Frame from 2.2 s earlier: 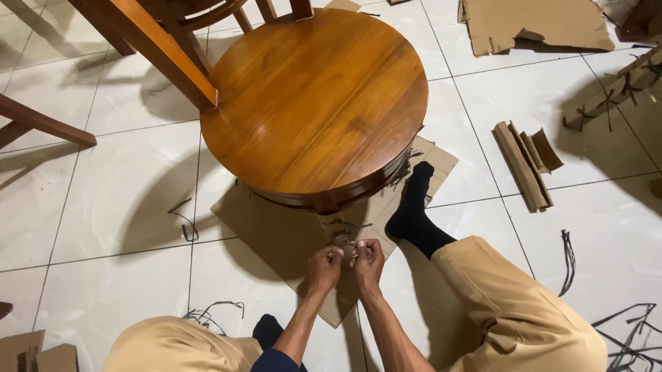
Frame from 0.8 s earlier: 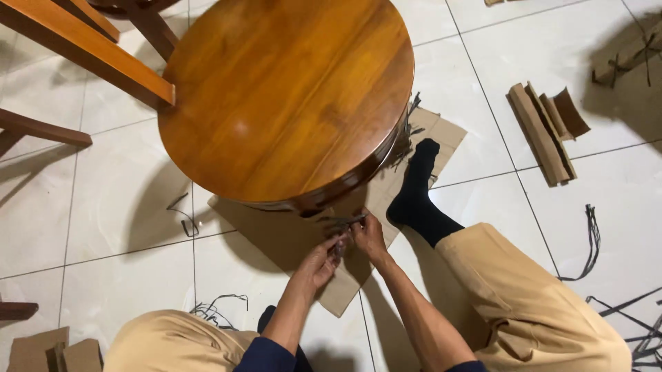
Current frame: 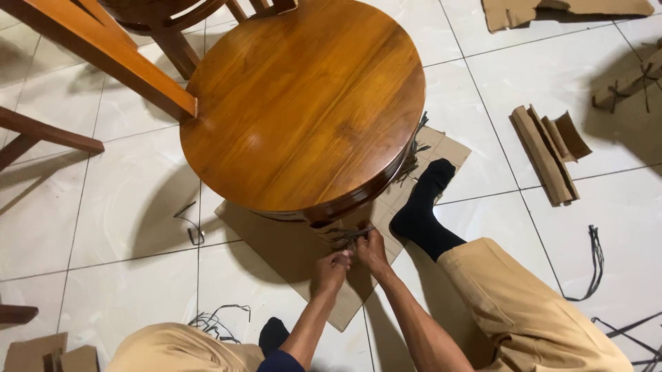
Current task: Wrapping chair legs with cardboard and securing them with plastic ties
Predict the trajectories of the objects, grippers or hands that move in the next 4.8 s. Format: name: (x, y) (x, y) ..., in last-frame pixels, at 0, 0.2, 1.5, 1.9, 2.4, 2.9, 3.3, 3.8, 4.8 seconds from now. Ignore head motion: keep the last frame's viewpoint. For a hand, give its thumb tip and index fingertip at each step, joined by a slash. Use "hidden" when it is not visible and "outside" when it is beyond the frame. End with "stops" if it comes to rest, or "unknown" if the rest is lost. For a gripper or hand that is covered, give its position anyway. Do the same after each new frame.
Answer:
black plastic tie: (351, 246) (350, 245) (350, 246) (339, 252) (345, 247) (341, 244) (339, 246) (344, 247) (345, 246)
left hand: (344, 256)/(349, 257) (346, 254)/(342, 259) (340, 258)/(340, 254) (333, 256)/(323, 253) (347, 242)/(346, 248) (345, 246)/(343, 251) (339, 250)/(339, 254) (340, 250)/(340, 251) (342, 248)/(346, 250)
right hand: (361, 238)/(357, 233) (359, 238)/(357, 231) (365, 234)/(367, 230) (342, 248)/(339, 250) (343, 256)/(339, 260) (344, 247)/(345, 249) (345, 241)/(343, 243) (350, 240)/(348, 243) (351, 245)/(357, 240)

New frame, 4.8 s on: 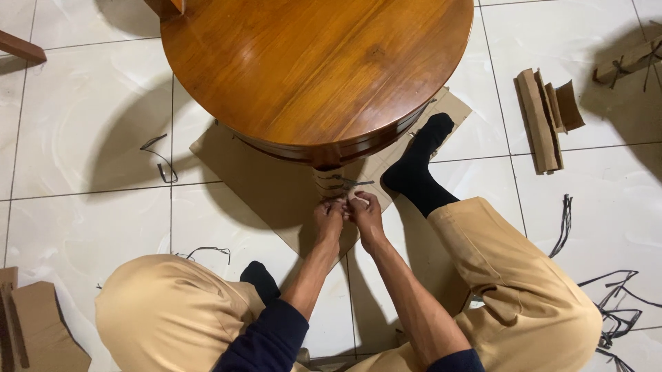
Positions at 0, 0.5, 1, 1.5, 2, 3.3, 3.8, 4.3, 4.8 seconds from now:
left hand: (340, 202)/(343, 204) (338, 208)/(337, 204) (330, 204)/(328, 205) (326, 210)/(328, 209) (330, 205)/(326, 209) (347, 199)/(343, 201) (342, 198)/(343, 203) (351, 198)/(349, 204) (349, 198)/(347, 204)
right hand: (352, 199)/(357, 195) (356, 197)/(353, 196) (356, 194)/(356, 194) (355, 193)/(354, 197) (360, 191)/(356, 179) (357, 194)/(357, 192) (352, 203)/(351, 207) (357, 204)/(350, 207) (354, 198)/(355, 200)

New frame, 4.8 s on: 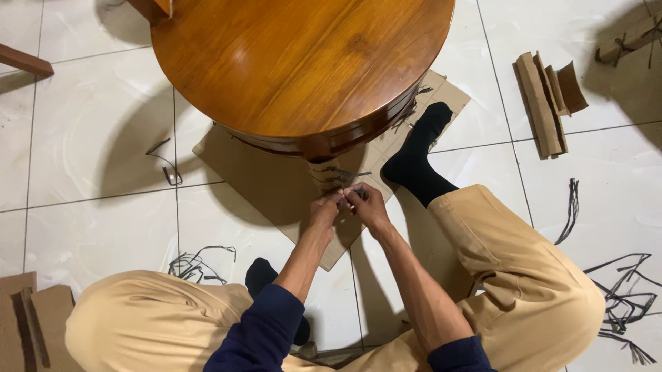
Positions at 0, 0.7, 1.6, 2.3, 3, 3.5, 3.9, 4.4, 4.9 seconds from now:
left hand: (343, 192)/(341, 198) (340, 194)/(341, 195) (338, 195)/(341, 199) (331, 194)/(337, 202) (343, 197)/(340, 195) (341, 198)/(340, 203) (338, 194)/(337, 196) (330, 198)/(332, 201) (316, 218)/(310, 216)

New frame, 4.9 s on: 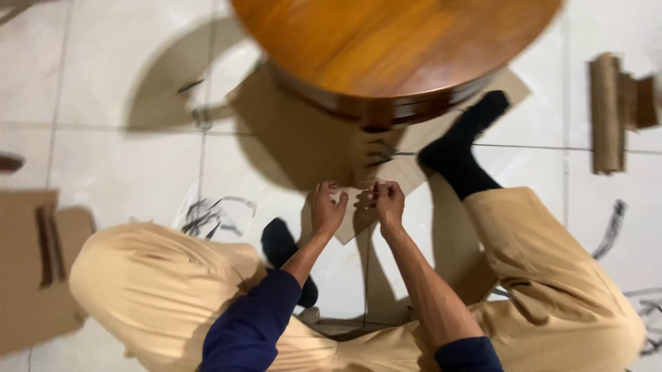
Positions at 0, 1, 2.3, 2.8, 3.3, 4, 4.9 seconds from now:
black plastic tie: hidden (196, 228) (348, 192) (373, 179) (370, 178) (366, 187) (363, 188)
left hand: (343, 191)/(337, 189) (234, 221)/(216, 218) (369, 202)/(354, 184) (359, 175)/(355, 154) (354, 154)/(362, 156) (353, 167)/(356, 161) (351, 187)/(356, 180)
right hand: (381, 182)/(379, 185) (296, 225)/(296, 229) (417, 182)/(413, 178) (390, 170)/(377, 161) (387, 170)/(374, 165) (386, 158)/(382, 156) (374, 194)/(374, 190)

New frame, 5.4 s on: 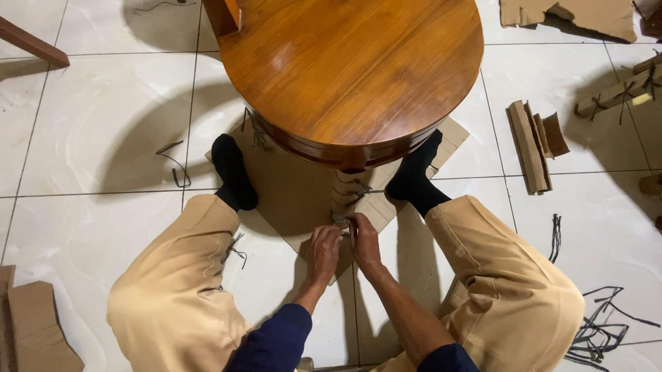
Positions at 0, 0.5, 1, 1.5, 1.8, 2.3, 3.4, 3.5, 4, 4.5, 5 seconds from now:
black plastic tie: (344, 227) (345, 226) (341, 224) (344, 226) (347, 228) (348, 229) (356, 215) (356, 215) (353, 213) (352, 221) (350, 227)
left hand: (340, 237)/(342, 236) (349, 235)/(352, 234) (332, 224)/(340, 214) (337, 226)/(335, 232) (341, 221)/(338, 235) (336, 219)/(336, 222) (348, 220)/(350, 228) (351, 219)/(348, 226) (345, 217)/(342, 222) (347, 217)/(346, 225) (347, 219)/(348, 227)
right hand: (348, 221)/(346, 218) (346, 224)/(339, 219) (341, 225)/(336, 222) (345, 228)/(346, 226) (346, 226)/(347, 227) (361, 220)/(362, 224) (362, 210)/(361, 209) (363, 209)/(361, 207) (360, 213)/(361, 213) (358, 215)/(358, 219) (353, 225)/(350, 228)

